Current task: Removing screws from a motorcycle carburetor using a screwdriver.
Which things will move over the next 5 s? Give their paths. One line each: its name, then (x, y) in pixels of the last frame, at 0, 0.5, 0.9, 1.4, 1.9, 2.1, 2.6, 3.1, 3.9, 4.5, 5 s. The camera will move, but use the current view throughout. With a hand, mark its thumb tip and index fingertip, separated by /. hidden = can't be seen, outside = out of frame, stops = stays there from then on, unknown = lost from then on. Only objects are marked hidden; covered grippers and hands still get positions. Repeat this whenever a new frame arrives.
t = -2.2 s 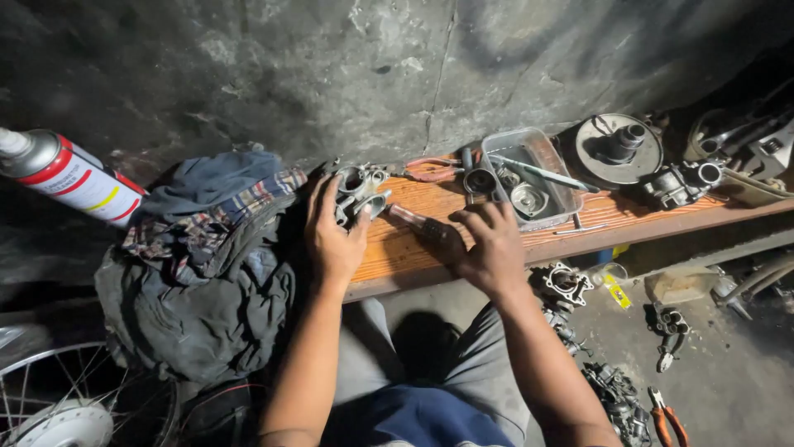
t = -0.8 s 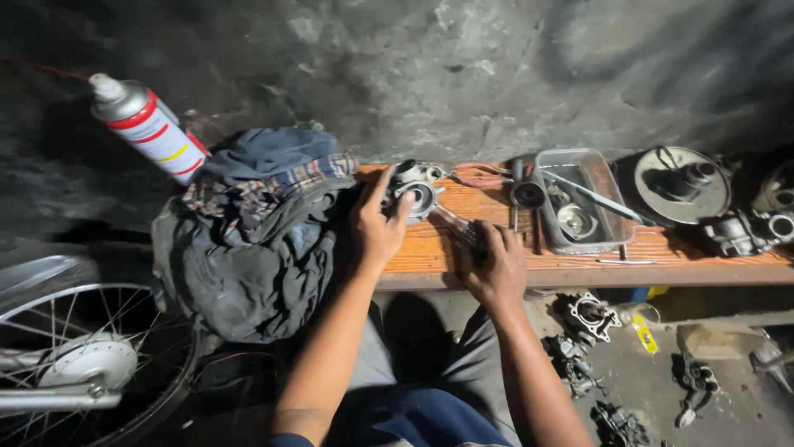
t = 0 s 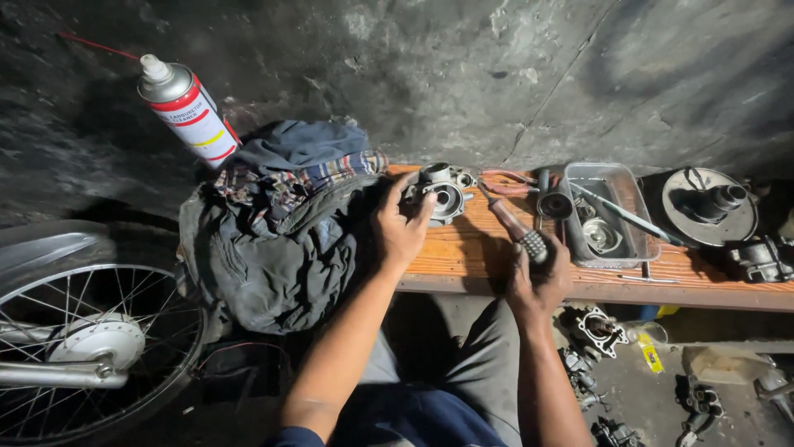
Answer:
silver metal carburetor: (438, 194) (445, 199) (445, 199) (446, 199) (452, 206) (453, 206) (454, 203) (457, 208) (455, 215) (465, 213) (467, 220)
screwdriver with red and black grip: (512, 223) (558, 228) (557, 229) (550, 227) (538, 221) (533, 221) (520, 224) (514, 227) stops
left hand: (434, 196)/(417, 176) (447, 207)/(419, 174) (456, 223)/(421, 174) (456, 193)/(435, 166) (457, 222)/(446, 177) (459, 222)/(448, 176) (463, 222)/(449, 177) (469, 227)/(453, 182) (465, 209)/(433, 176) (472, 230)/(447, 175) (475, 249)/(465, 193)
right hand: (519, 245)/(543, 232) (576, 260)/(582, 247) (580, 261)/(582, 248) (580, 259)/(586, 246) (554, 244)/(576, 234) (544, 241)/(569, 232) (513, 243)/(547, 230) (506, 245)/(536, 233) stops

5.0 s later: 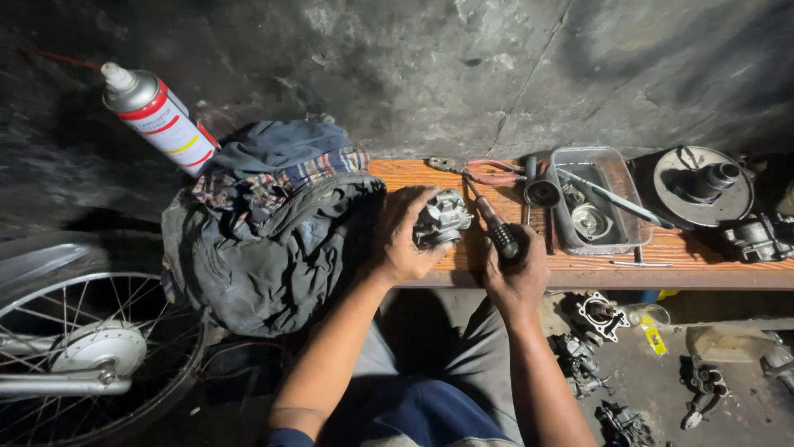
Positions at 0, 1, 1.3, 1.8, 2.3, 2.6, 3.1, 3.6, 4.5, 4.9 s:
screwdriver with red and black grip: (494, 223) (501, 226) (498, 225) (501, 227) (510, 228) (519, 227) (525, 228) (578, 226) (520, 232) (513, 243)
left hand: (452, 246)/(437, 189) (451, 253)/(412, 186) (444, 237)/(398, 193) (447, 233)/(427, 193) (460, 241)/(447, 200) (460, 246)/(443, 194) (458, 246)/(434, 186) stops
right hand: (488, 241)/(516, 226) (503, 238)/(533, 229) (500, 239)/(530, 230) (500, 239)/(533, 229) (509, 238)/(540, 228) (522, 239)/(554, 229) (537, 240)/(563, 229) (621, 234)/(641, 225) (554, 246)/(577, 223) (537, 267)/(564, 240)

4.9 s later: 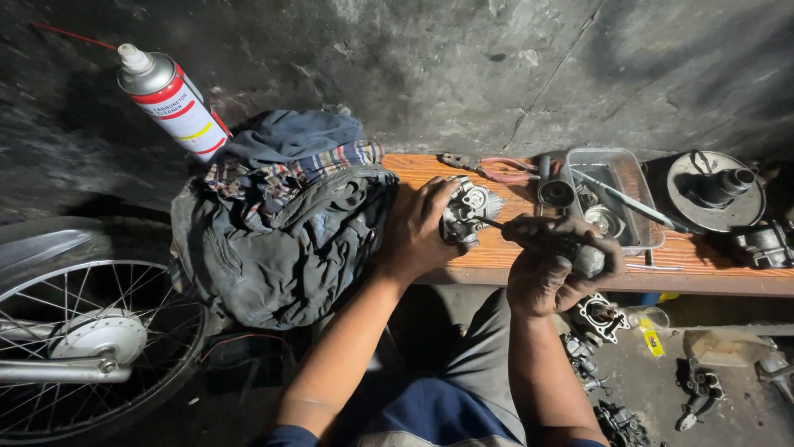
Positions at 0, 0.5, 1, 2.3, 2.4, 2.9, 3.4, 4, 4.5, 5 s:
screwdriver with red and black grip: (543, 241) (534, 235) (533, 228) (530, 225) (534, 227) (538, 225) (538, 227) (538, 228) (533, 234) (533, 235)
right hand: (569, 266)/(595, 239) (551, 262)/(587, 244) (614, 263)/(575, 241) (548, 248)/(569, 214) (562, 251)/(570, 217) (569, 253)/(602, 218) (555, 252)/(617, 214) (556, 250)/(601, 219) (530, 250)/(589, 226) (531, 257)/(588, 229)

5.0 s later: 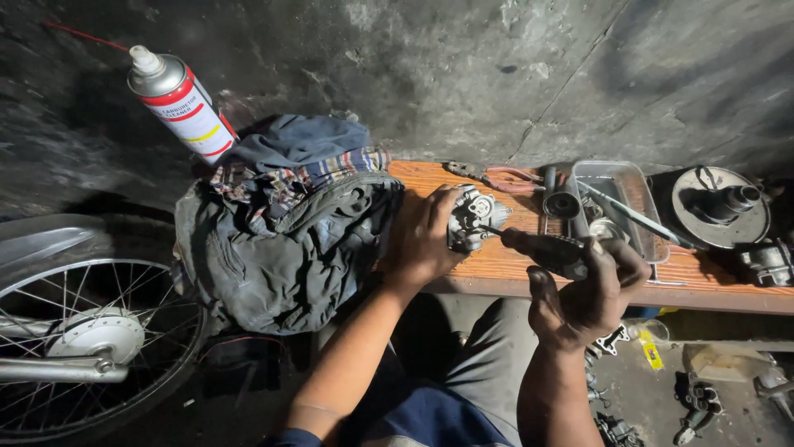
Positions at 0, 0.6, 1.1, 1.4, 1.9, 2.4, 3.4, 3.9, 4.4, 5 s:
right hand: (537, 272)/(597, 245) (551, 262)/(617, 242) (545, 266)/(606, 246) (556, 262)/(606, 241) (564, 267)/(613, 243) (558, 268)/(604, 243) (568, 266)/(639, 235) (565, 268)/(627, 236) (551, 264)/(617, 239) (562, 255)/(625, 235)

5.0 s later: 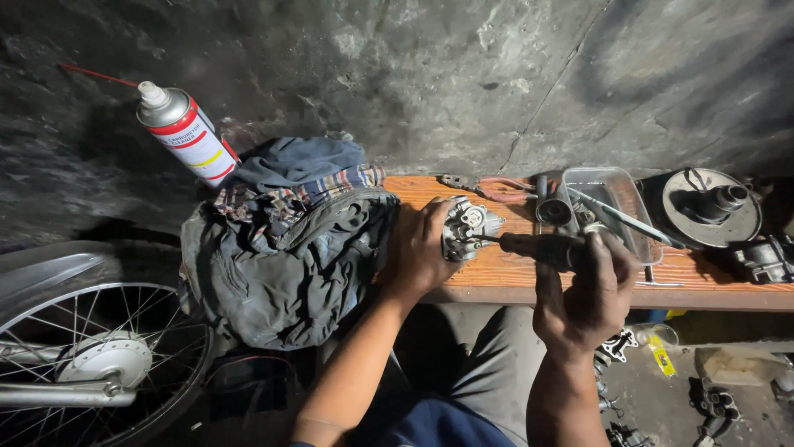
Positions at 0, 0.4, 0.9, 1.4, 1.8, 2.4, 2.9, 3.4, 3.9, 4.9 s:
right hand: (547, 259)/(603, 236) (529, 268)/(587, 236) (539, 270)/(583, 237) (547, 272)/(602, 239) (552, 287)/(603, 245) (536, 271)/(589, 239) (538, 275)/(586, 236) (541, 276)/(593, 242) (532, 275)/(587, 247) (535, 271)/(591, 245)

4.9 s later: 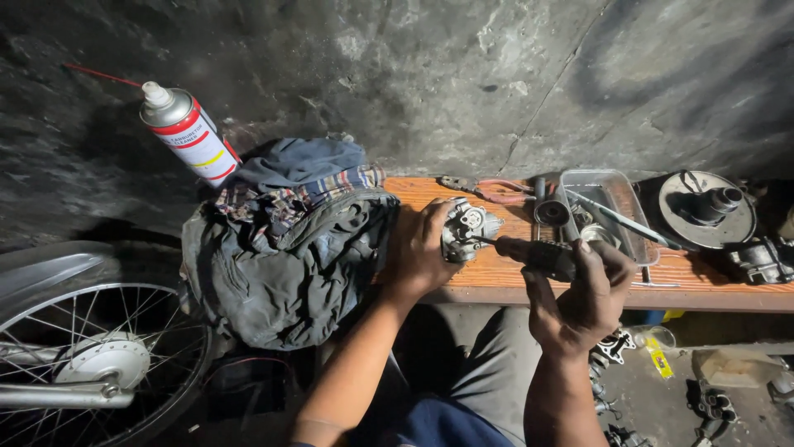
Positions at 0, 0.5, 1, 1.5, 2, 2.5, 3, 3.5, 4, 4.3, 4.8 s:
screwdriver with red and black grip: (531, 253) (534, 253) (535, 252) (538, 250) (540, 254) (546, 255) (531, 252) (518, 245) (515, 244) (511, 247) (508, 239)
right hand: (534, 269)/(588, 242) (537, 266)/(596, 241) (541, 264)/(601, 237) (542, 257)/(610, 231) (545, 262)/(606, 227) (550, 261)/(613, 238) (534, 257)/(595, 233) (525, 254)/(576, 225) (517, 256)/(561, 227) (542, 269)/(531, 242) (518, 258)/(583, 212)

